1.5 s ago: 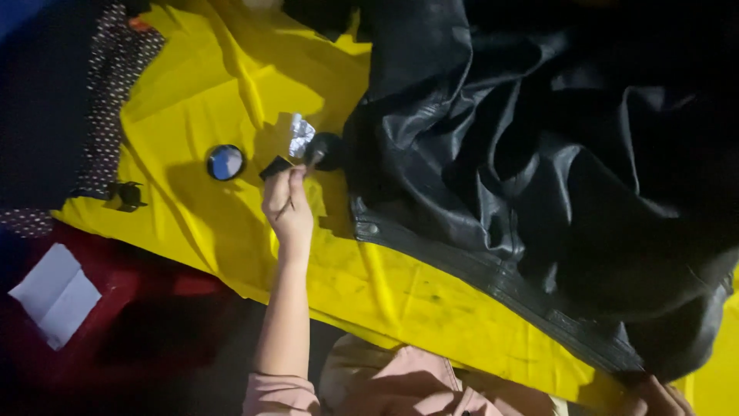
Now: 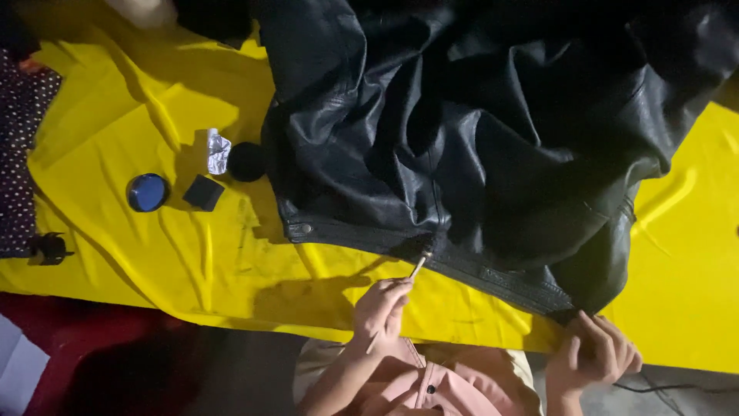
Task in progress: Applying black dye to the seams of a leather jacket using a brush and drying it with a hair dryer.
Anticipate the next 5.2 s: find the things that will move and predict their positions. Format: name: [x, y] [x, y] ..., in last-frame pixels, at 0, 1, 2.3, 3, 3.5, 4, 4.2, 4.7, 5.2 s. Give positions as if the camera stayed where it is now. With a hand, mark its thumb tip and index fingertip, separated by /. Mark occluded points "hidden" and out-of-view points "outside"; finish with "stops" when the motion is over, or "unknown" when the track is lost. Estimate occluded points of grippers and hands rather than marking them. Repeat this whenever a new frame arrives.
thin-handled dye brush with dark tip: [410, 276] [367, 282] [365, 285] [351, 279] [422, 291] [512, 319] [526, 324] [547, 323] [490, 310]
left hand: [411, 299]/[417, 290] [366, 310]/[368, 294] [373, 303]/[379, 298] [350, 311]/[355, 296] [426, 326]/[426, 321] [498, 350]/[503, 337] [510, 352]/[520, 340] [525, 375]/[533, 341] [480, 341]/[479, 338]
right hand: [588, 323]/[583, 316] [587, 325]/[584, 317] [583, 326]/[581, 322] [574, 332]/[575, 322] [584, 327]/[581, 317] [594, 328]/[596, 322] [591, 333]/[611, 324] [589, 332]/[602, 324] [595, 326]/[586, 316]

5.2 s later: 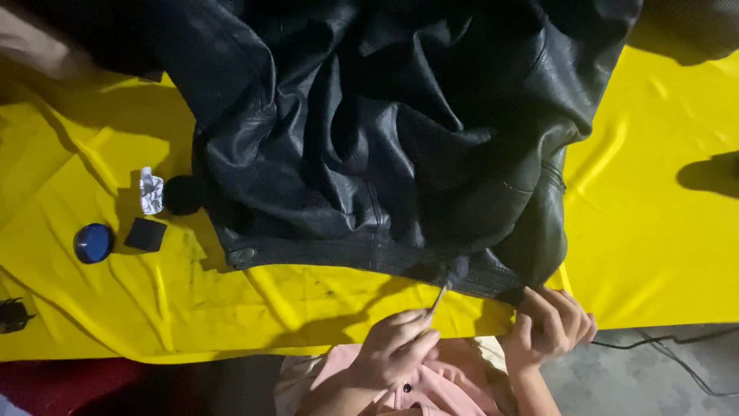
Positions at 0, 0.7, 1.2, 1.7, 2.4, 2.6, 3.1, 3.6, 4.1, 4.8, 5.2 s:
thin-handled dye brush with dark tip: [436, 303] [448, 296] [429, 294] [471, 313] [408, 291] [422, 301] [326, 290] [308, 294] [389, 305] [455, 329] [366, 302]
left hand: [430, 335]/[428, 333] [449, 344]/[452, 323] [419, 339]/[425, 323] [468, 355]/[469, 340] [403, 322]/[408, 313] [417, 329]/[421, 319] [302, 304]/[312, 297] [285, 318]/[289, 307] [370, 326]/[383, 316] [455, 366]/[459, 347] [360, 330]/[366, 317]
right hand: [536, 303]/[528, 293] [532, 309]/[547, 297] [527, 311]/[556, 306] [526, 311]/[563, 307] [523, 313]/[560, 310] [522, 313]/[557, 309] [501, 328]/[572, 314] [444, 328]/[518, 305] [516, 335]/[537, 316] [528, 288]/[549, 278] [528, 287]/[548, 279]

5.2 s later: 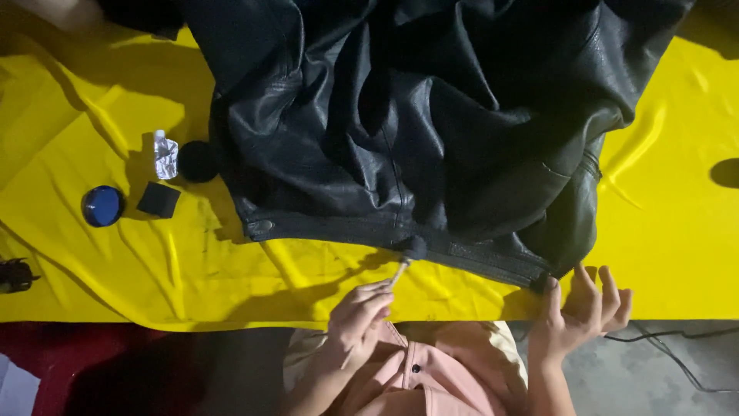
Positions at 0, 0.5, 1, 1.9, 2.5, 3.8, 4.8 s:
thin-handled dye brush with dark tip: [394, 280] [443, 276] [427, 268] [422, 246] [425, 248] [429, 240] [399, 269]
left hand: [387, 307]/[394, 294] [439, 301]/[443, 294] [470, 266]/[480, 258] [477, 256]/[477, 248] [480, 257]/[472, 264] [478, 249]/[477, 250] [454, 285]/[468, 248]
right hand: [557, 273]/[577, 266] [562, 273]/[580, 265] [562, 279]/[567, 273] [579, 284]/[585, 280] [516, 276]/[509, 271] [519, 275]/[505, 265] [518, 272]/[505, 261]

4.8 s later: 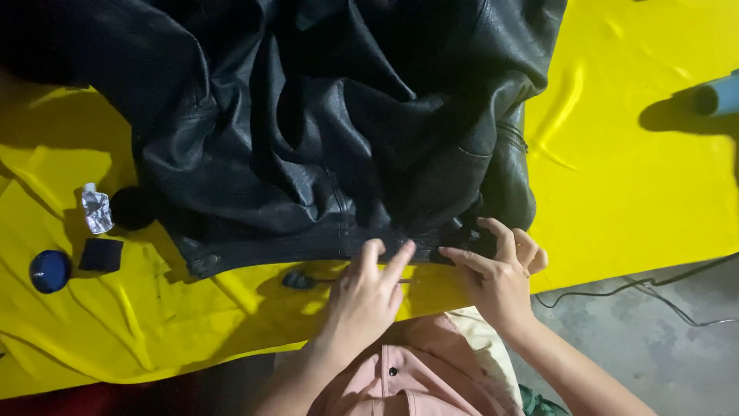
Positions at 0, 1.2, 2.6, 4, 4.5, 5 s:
thin-handled dye brush with dark tip: [341, 281] [383, 264] [355, 265] [373, 246] stops
left hand: [399, 286]/[407, 246] [423, 268]/[445, 257] [411, 267]/[418, 260] [430, 241]/[429, 235] [432, 243]/[427, 241] [431, 236]/[427, 233]
right hand: [464, 259]/[450, 250] [464, 243]/[457, 232] [471, 256]/[466, 243] [496, 265]/[500, 258] [462, 253]/[460, 245] [460, 243]/[452, 239]

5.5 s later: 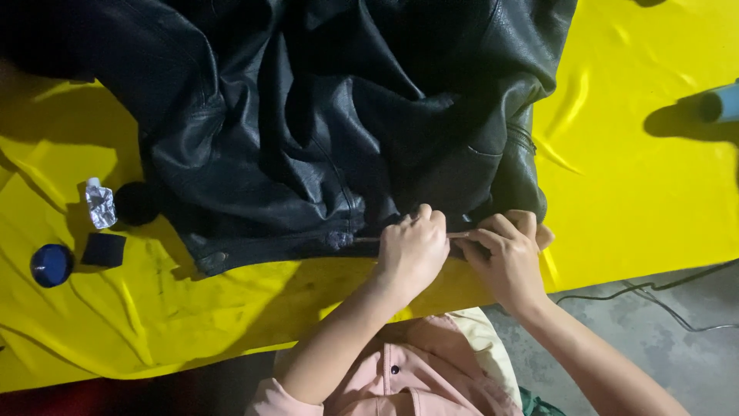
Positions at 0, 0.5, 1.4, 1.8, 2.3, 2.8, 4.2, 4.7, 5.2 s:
thin-handled dye brush with dark tip: [386, 239] [387, 238] [392, 239] [390, 240] [388, 242] [385, 242] [384, 240] [387, 235] [292, 294]
left hand: [443, 234]/[437, 230] [445, 244]/[436, 232] [437, 234]/[436, 232] [432, 234]/[435, 232] [428, 233]/[433, 230] [427, 237]/[431, 232] [439, 238]/[436, 233] [444, 237]/[439, 225] [326, 338]/[335, 310]
right hand: [466, 240]/[461, 230] [465, 241]/[463, 232] [462, 238]/[465, 231] [460, 252]/[468, 240] [450, 260]/[465, 231] [466, 260]/[476, 242] [517, 257]/[523, 253] [632, 297]/[626, 296] [571, 289]/[574, 289]

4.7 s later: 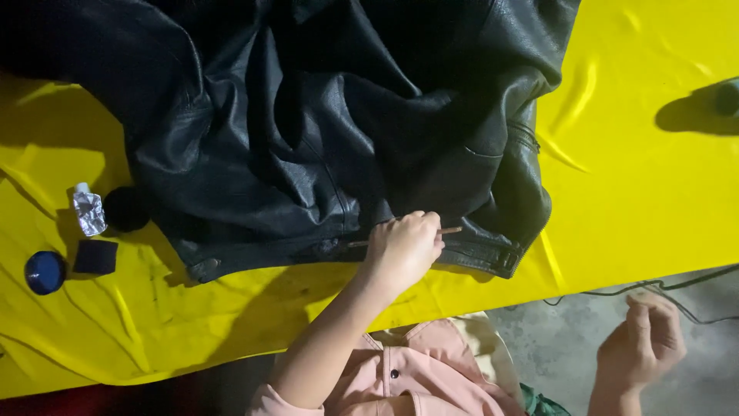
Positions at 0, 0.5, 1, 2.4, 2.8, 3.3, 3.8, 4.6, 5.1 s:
thin-handled dye brush with dark tip: [381, 240] [277, 314] [405, 298] [425, 297] [448, 291] [454, 292] [435, 286] [414, 308] [340, 300]
left hand: [440, 243]/[435, 229] [312, 362]/[323, 328] [384, 355]/[393, 330] [419, 348]/[427, 332] [451, 339]/[451, 316] [459, 340]/[459, 316] [445, 337]/[441, 311] [415, 355]/[422, 334] [343, 358]/[352, 333]
right hand: [638, 302]/[632, 301] [573, 296]/[577, 297] [477, 265]/[511, 242] [480, 268]/[505, 245] [482, 270]/[505, 245] [488, 268]/[506, 246] stops

